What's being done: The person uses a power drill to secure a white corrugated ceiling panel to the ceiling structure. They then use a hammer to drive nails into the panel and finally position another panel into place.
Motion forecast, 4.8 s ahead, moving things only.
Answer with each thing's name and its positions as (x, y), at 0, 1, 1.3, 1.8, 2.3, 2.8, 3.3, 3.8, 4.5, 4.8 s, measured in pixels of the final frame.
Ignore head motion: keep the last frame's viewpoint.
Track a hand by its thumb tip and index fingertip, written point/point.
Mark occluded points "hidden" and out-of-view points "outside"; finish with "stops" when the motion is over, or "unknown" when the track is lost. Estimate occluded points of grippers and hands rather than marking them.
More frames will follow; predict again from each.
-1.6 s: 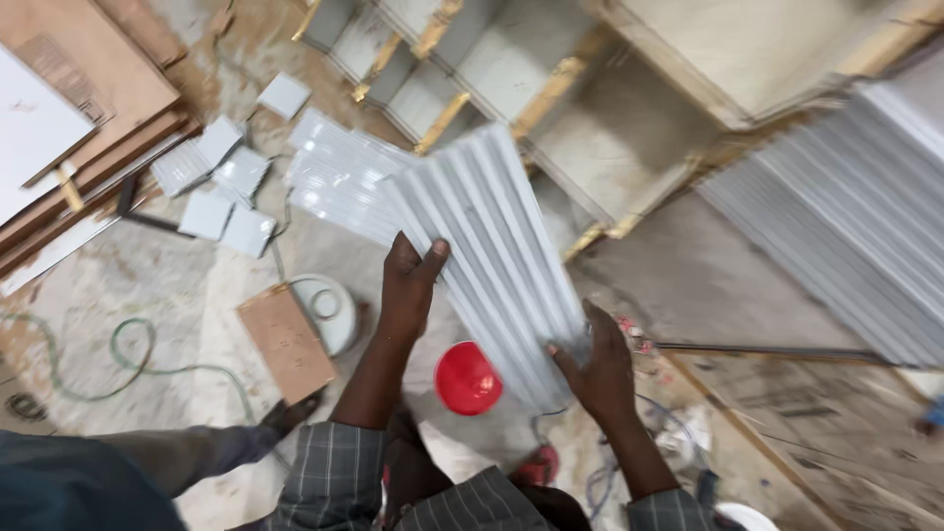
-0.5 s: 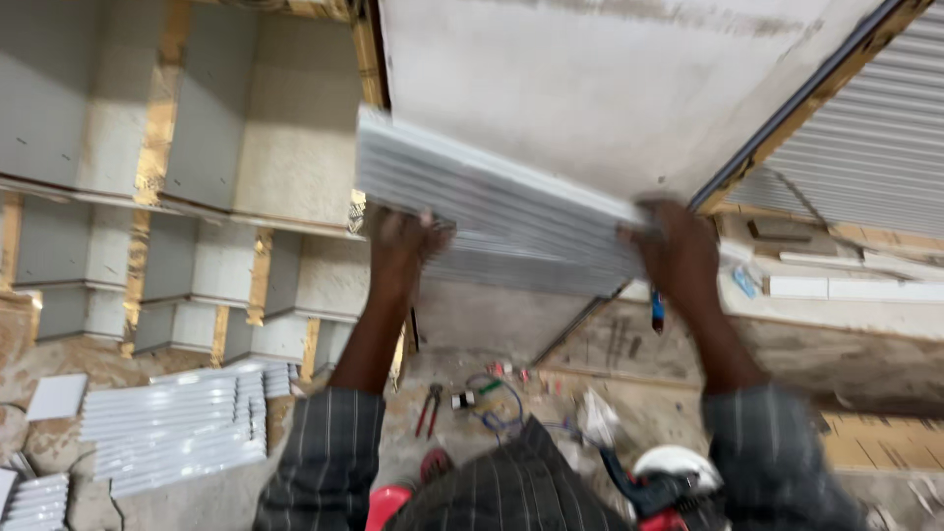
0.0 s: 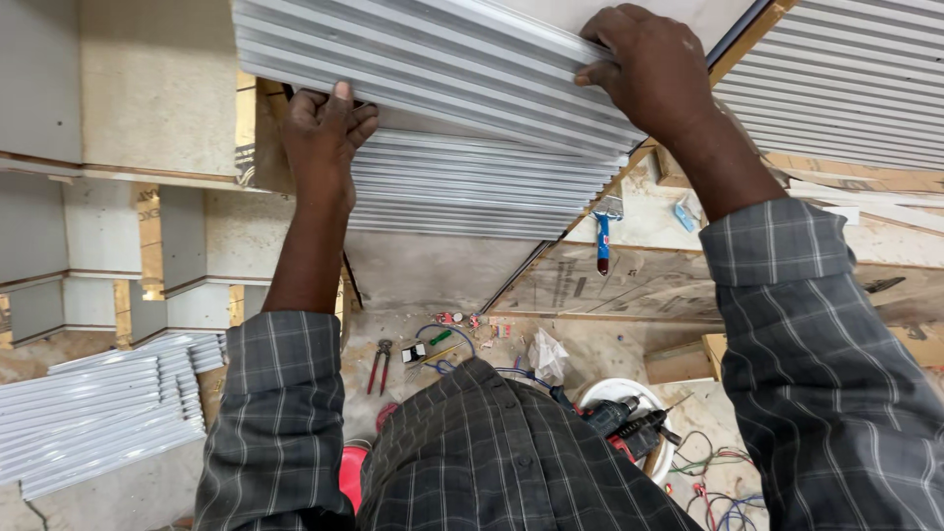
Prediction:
white-grey corrugated panel: (435, 71) (424, 71) (432, 73) (426, 73) (434, 79) (427, 77) (426, 78) (439, 80) (473, 99) (482, 103)
left hand: (342, 84)/(343, 89) (344, 97)/(345, 99) (356, 107)/(359, 116) (347, 101)/(352, 106) (355, 104)/(359, 112) (353, 104)/(357, 112) (352, 104)/(356, 112) (365, 107)/(369, 119) (374, 118)/(359, 116) (371, 109)/(360, 120)
right hand: (572, 79)/(590, 42) (568, 80)/(587, 50) (576, 83)/(586, 49) (574, 82)/(591, 51) (576, 86)/(589, 55) (574, 84)/(587, 55) (575, 85)/(591, 57) (582, 83)/(599, 57) (580, 71)/(582, 44) (597, 70)/(595, 50)

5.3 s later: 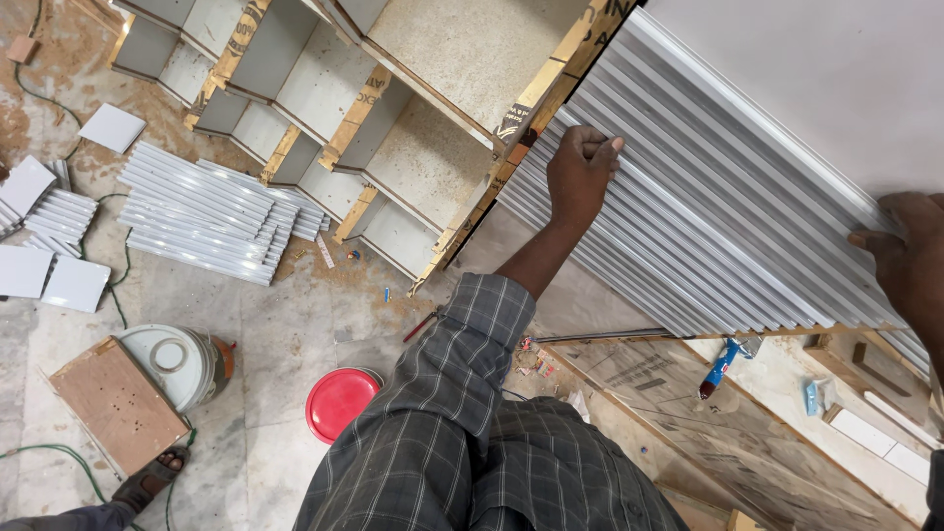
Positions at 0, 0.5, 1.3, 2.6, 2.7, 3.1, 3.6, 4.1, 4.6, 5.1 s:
white-grey corrugated panel: (733, 184) (738, 181) (735, 179) (720, 174) (714, 177) (705, 174) (711, 183) (727, 188) (729, 174) (717, 181)
left hand: (620, 140)/(605, 141) (619, 136)/(609, 136) (616, 136)/(607, 137) (616, 131)/(589, 130) (614, 131)/(585, 131) (606, 140)/(574, 134) (642, 206)/(623, 163) (648, 218)/(652, 178) (643, 205)/(647, 156) (637, 208)/(635, 158)
right hand: (859, 236)/(885, 227) (864, 233)/(889, 227) (860, 230)/(889, 224) (857, 240)/(881, 218) (854, 246)/(872, 220) (866, 253)/(862, 221) (842, 253)/(849, 226) (831, 226)/(841, 192) (835, 212)/(841, 180) (858, 240)/(854, 209)

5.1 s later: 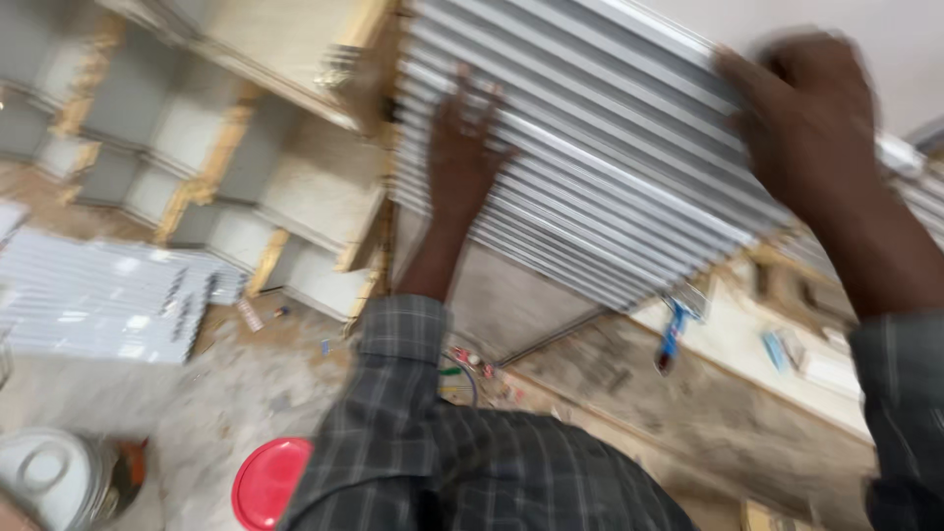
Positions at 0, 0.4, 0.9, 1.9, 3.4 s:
white-grey corrugated panel: (590, 91) (595, 101) (592, 87) (609, 133) hidden
left hand: (525, 152)/(501, 87) (502, 151)/(494, 83) (512, 163)/(494, 79) (510, 179)/(496, 108) outside
right hand: (743, 109)/(727, 68) (799, 138)/(822, 119) (798, 140)/(824, 134) (692, 259)/(722, 223) outside

